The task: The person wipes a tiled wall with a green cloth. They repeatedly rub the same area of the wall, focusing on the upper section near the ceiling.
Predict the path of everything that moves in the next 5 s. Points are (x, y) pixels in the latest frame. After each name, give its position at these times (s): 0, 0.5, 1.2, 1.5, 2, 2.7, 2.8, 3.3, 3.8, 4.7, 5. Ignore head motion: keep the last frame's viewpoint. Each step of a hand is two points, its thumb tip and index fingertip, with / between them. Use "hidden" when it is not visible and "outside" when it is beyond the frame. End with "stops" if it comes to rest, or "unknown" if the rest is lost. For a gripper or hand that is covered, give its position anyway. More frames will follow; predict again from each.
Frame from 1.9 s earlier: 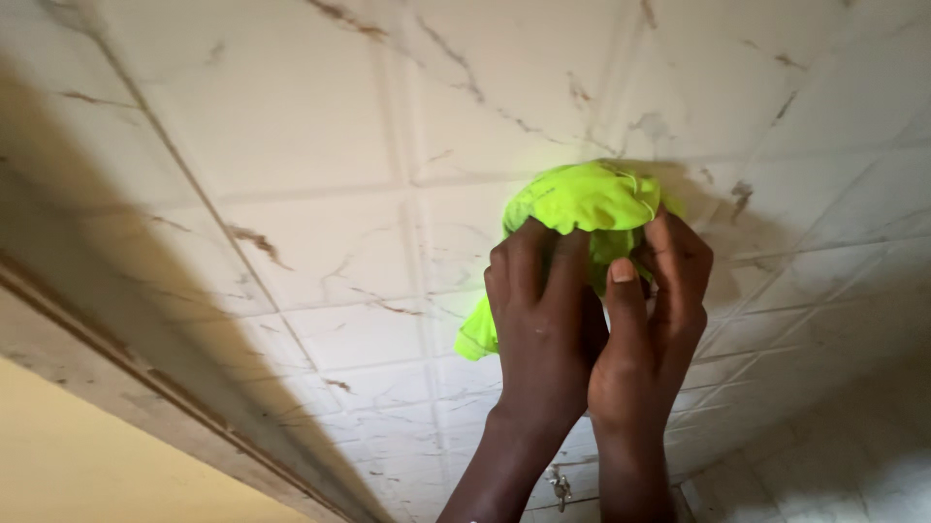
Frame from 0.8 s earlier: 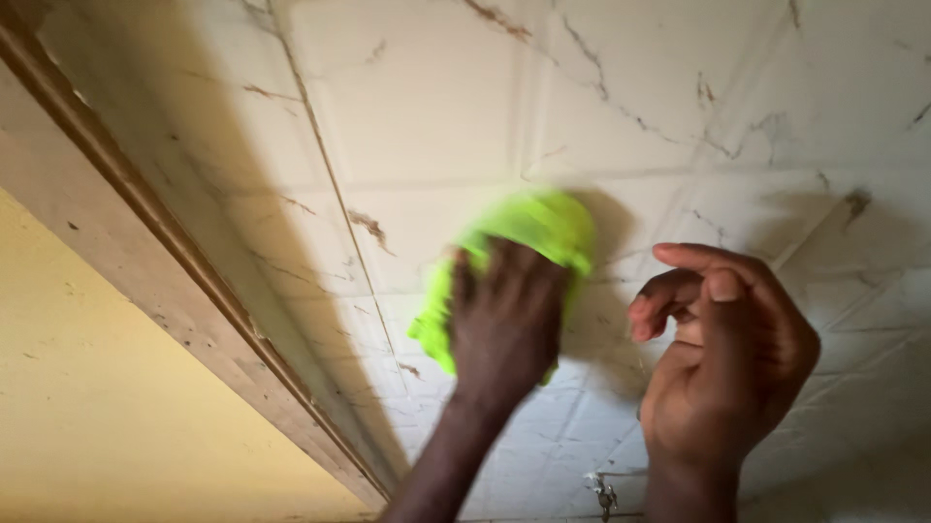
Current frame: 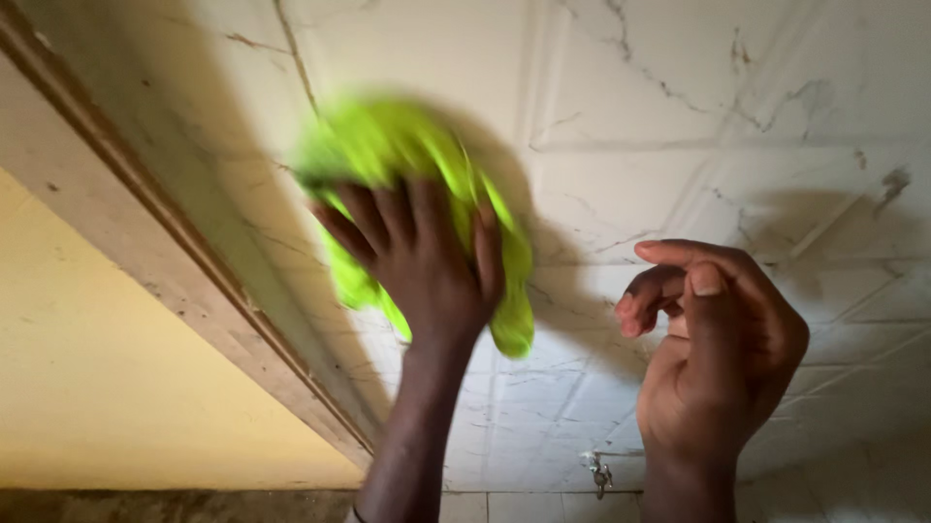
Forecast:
bright green cloth: (413, 200) (502, 309) (481, 245) (454, 147) (497, 186) (451, 166) (462, 137) (431, 242) (534, 329) (489, 189) (455, 244)
left hand: (484, 206)/(426, 160) (518, 328)/(560, 318) (556, 271)/(515, 221) (565, 193)/(500, 137) (593, 215)/(508, 145) (519, 182)/(436, 128) (559, 154)/(467, 101) (492, 255)/(430, 206) (574, 357)/(559, 325) (501, 244)/(507, 205) (390, 292)/(408, 251)
right hand: (704, 264)/(656, 263) (776, 278)/(706, 208) (904, 366)/(845, 184) (900, 379)/(830, 252) outside (920, 342)/(912, 371) (893, 337)/(890, 365) (817, 317)/(820, 341) (751, 315)/(763, 339) (523, 316)/(535, 240) (448, 290)/(510, 225)

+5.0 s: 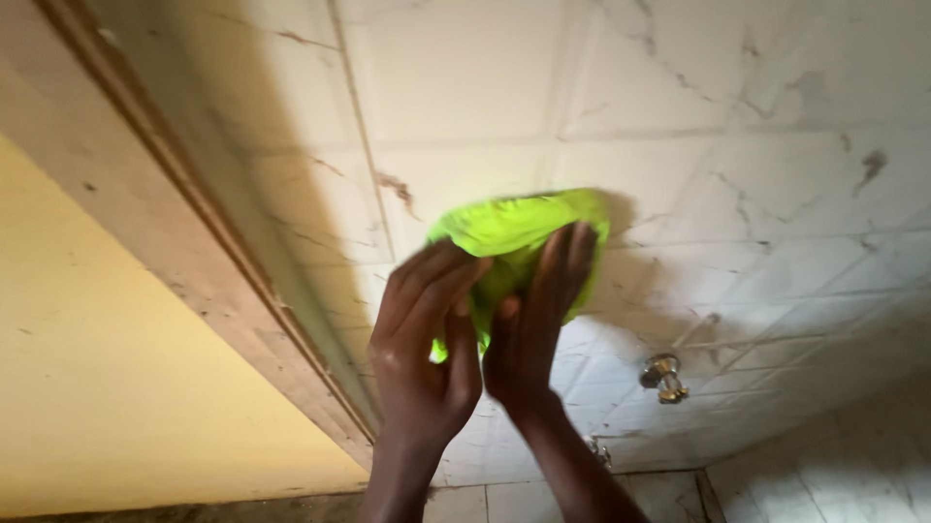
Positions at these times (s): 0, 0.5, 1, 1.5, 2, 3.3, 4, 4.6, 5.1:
bright green cloth: (516, 250) (490, 232) (616, 183) (744, 231) (758, 224) (560, 328) (658, 220) (484, 308) (476, 297)
left hand: (454, 300)/(475, 258) (345, 311)/(356, 274) (387, 314)/(400, 282) (415, 309)/(432, 279) (419, 302)/(437, 273) (422, 344)/(448, 315) (412, 333)/(435, 309) (377, 329)/(397, 309) (368, 336)/(388, 316)
right hand: (507, 296)/(566, 229) (423, 264)/(455, 207) (549, 205)/(628, 155) (738, 181)/(857, 189) (755, 186)/(880, 174) (551, 320)/(620, 293) (649, 207)/(728, 157) (456, 327)/(458, 291) (439, 325)/(432, 310)

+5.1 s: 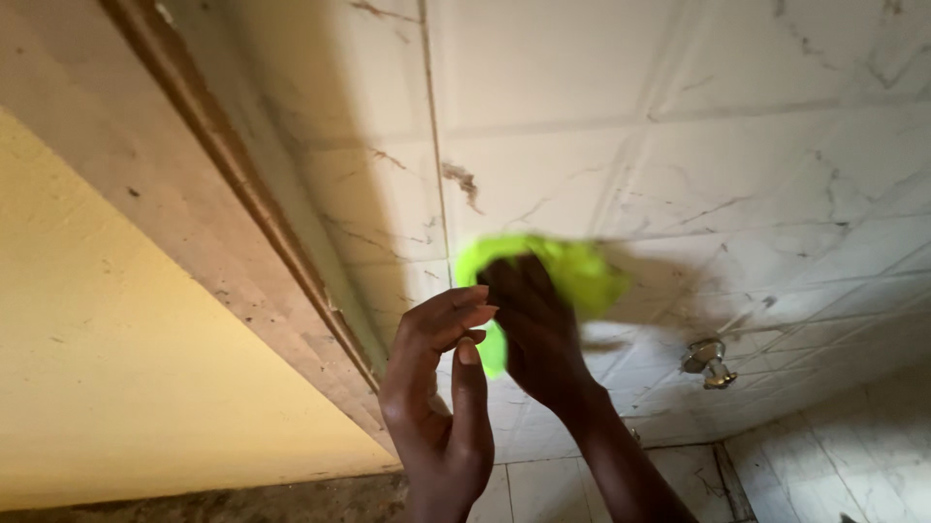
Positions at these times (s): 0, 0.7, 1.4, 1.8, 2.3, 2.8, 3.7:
bright green cloth: (538, 285) (674, 313) (711, 311) (663, 295) (742, 269) (838, 182) (745, 151)
left hand: (465, 338)/(483, 315) (593, 339)/(615, 315) (599, 338)/(626, 314) (582, 332)/(607, 309) (588, 323)/(609, 300) (571, 298)/(595, 266) (515, 291)/(537, 264)
right hand: (502, 316)/(489, 298) (665, 309)/(699, 273) (731, 296)/(798, 272) (655, 291)/(693, 250) (708, 260)/(766, 210) (794, 187)/(876, 114) (703, 178)/(742, 91)

